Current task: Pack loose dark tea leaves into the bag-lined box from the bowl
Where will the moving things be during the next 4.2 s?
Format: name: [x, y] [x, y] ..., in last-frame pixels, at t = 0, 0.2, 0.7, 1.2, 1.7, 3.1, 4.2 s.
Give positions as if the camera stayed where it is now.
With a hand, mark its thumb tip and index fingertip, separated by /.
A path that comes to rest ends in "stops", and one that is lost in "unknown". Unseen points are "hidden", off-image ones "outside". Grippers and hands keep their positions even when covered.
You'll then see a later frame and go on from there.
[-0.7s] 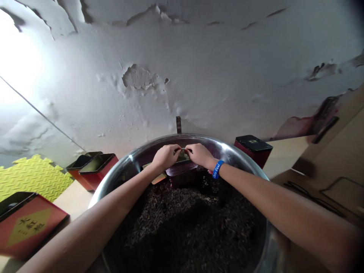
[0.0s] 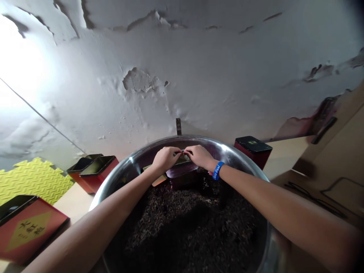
left hand: [181, 154]/[182, 154] [180, 155]/[181, 154] [180, 156]/[181, 156] [179, 156]/[183, 156] [179, 156]/[181, 158] [180, 159]/[179, 161] [179, 153]/[180, 155]

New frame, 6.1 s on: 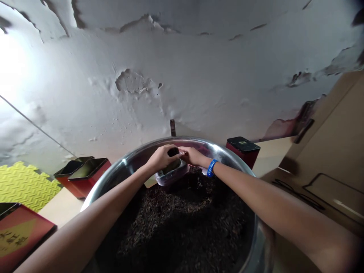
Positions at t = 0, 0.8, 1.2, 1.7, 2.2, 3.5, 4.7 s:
left hand: [182, 157]/[182, 153] [204, 210]/[197, 200] [206, 220]/[205, 202] [181, 160]/[184, 152] [211, 202]/[211, 197] [180, 154]/[178, 152] [178, 153]/[175, 153]

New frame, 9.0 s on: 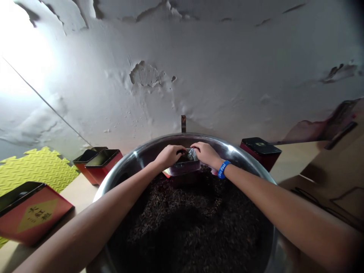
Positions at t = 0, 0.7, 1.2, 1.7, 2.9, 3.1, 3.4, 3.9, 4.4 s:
left hand: [183, 154]/[188, 151] [183, 154]/[186, 152] [183, 155]/[183, 155] [184, 155]/[182, 157] [200, 198]/[206, 198] [185, 161]/[190, 157] [202, 179]/[205, 178] [195, 208]/[201, 205] [183, 164]/[190, 160]
right hand: [195, 148]/[191, 147] [188, 150]/[188, 152] [186, 154]/[185, 155] [188, 151]/[185, 148] [188, 151]/[183, 151] stops

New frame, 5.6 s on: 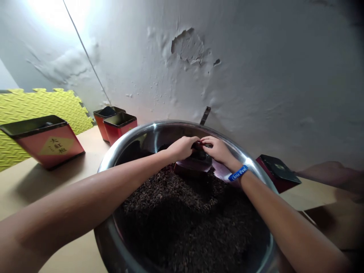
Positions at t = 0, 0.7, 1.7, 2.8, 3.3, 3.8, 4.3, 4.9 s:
left hand: [194, 150]/[201, 142] [194, 150]/[201, 143] [196, 144]/[200, 145] [196, 146]/[199, 145] [196, 144]/[199, 144] [195, 144]/[199, 143] [204, 144]/[198, 149] [208, 218]/[196, 207]

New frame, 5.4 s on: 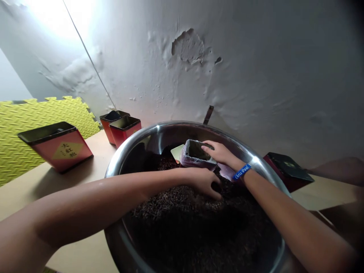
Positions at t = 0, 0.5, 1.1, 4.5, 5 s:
bag-lined red tea tin: [198, 157] [200, 167] [202, 169] [203, 156] [203, 157]
left hand: [224, 203]/[220, 192] [211, 162]/[211, 155] [208, 167]/[206, 161] [206, 149]/[204, 150] [204, 149]/[203, 153]
right hand: [203, 147]/[202, 144] [206, 140]/[199, 147] [203, 144]/[200, 153] unknown

